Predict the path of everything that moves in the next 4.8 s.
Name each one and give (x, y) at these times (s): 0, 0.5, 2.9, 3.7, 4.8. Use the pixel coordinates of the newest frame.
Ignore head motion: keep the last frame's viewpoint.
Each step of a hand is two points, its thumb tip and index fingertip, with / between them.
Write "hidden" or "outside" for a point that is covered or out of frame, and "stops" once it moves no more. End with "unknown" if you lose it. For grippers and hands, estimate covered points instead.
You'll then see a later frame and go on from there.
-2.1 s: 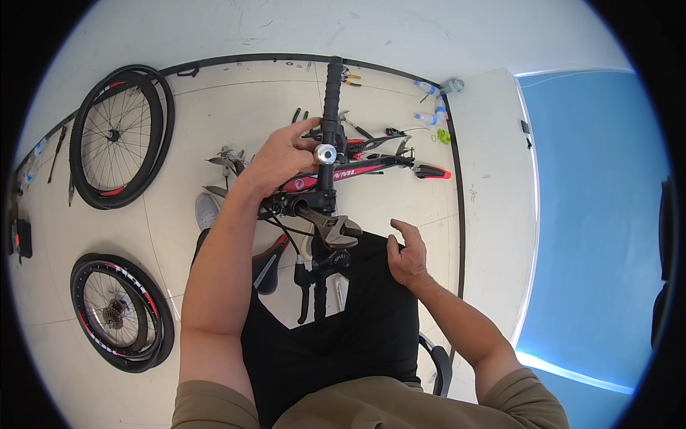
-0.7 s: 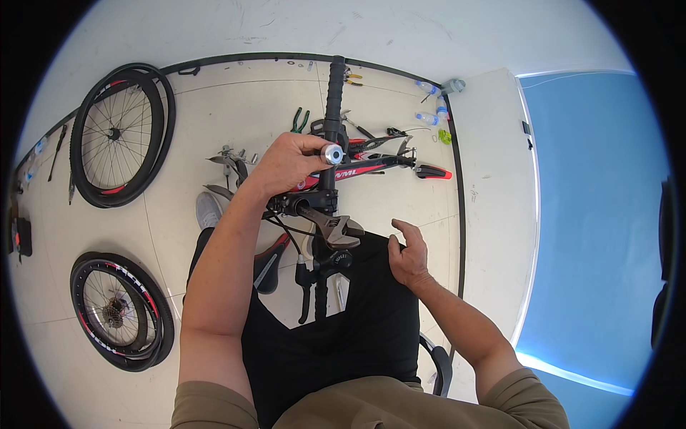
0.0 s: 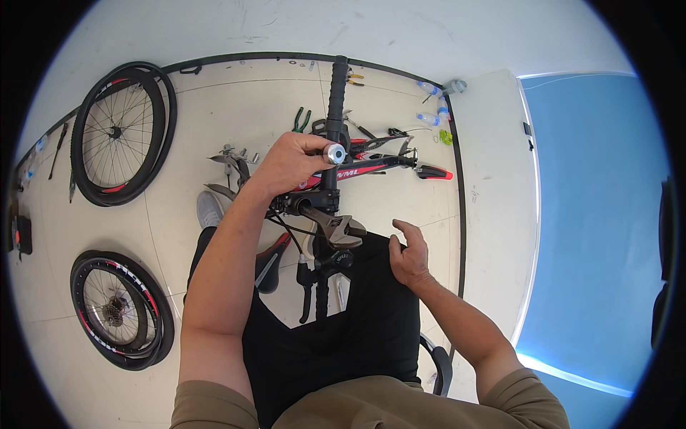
left hand: (333, 163)/(339, 151) (333, 162)/(337, 153) (325, 152)/(325, 144) stops

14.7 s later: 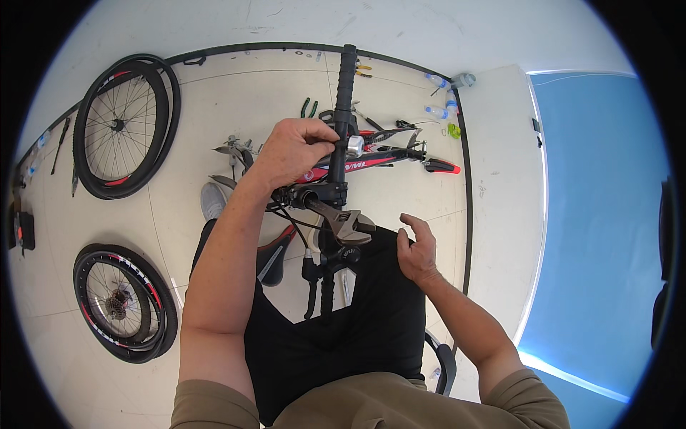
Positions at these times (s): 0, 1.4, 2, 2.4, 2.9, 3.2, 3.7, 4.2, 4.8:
silver bicycle bell: (355, 145) (353, 142) (354, 142) (353, 143) (340, 147) (335, 148) (340, 152) (336, 153) (335, 153)
left hand: (328, 147)/(333, 141) (348, 141)/(330, 133) (355, 144)/(328, 125) (330, 140)/(325, 120) (321, 139)/(325, 125) (325, 134)/(326, 125) (332, 136)/(327, 132) (329, 136)/(329, 136) (329, 136)/(329, 139)

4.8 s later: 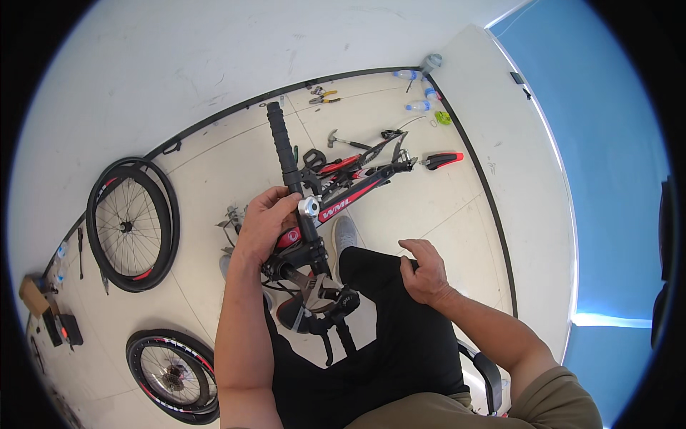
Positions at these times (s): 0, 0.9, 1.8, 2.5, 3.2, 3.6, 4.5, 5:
silver bicycle bell: (309, 207) (312, 206) (317, 202) (326, 192) (305, 208) (283, 216) (280, 220) (291, 222)
left hand: (295, 194)/(299, 194) (297, 193)/(296, 190) (296, 201)/(300, 188) (306, 199)/(304, 184) (286, 201)/(287, 190) (276, 206)/(281, 195) (277, 194)/(283, 191) (263, 189)/(281, 189)

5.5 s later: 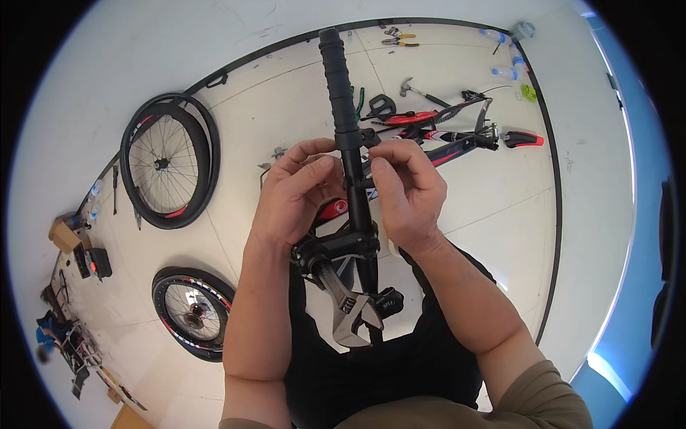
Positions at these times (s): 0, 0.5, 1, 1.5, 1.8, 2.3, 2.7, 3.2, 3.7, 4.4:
silver bicycle bell: (357, 186) (374, 177) (374, 175) (373, 177) (378, 176) (385, 169) (386, 170) (389, 171) (385, 173) (371, 171)
left hand: (324, 153)/(335, 145) (345, 172)/(347, 156) (348, 175)/(348, 151) (349, 178)/(347, 152) (348, 177)/(346, 150) (343, 174)/(343, 142) (346, 173)/(346, 139) (350, 172)/(348, 147) (348, 175)/(347, 157) (331, 182)/(329, 169)
right hand: (375, 165)/(376, 155) (387, 152)/(379, 141) (387, 151)/(375, 137) (385, 152)/(376, 134) (390, 152)/(381, 133) (392, 175)/(383, 142) (393, 189)/(388, 149) (391, 190)/(395, 142) (384, 188)/(394, 141) (380, 183)/(383, 145)

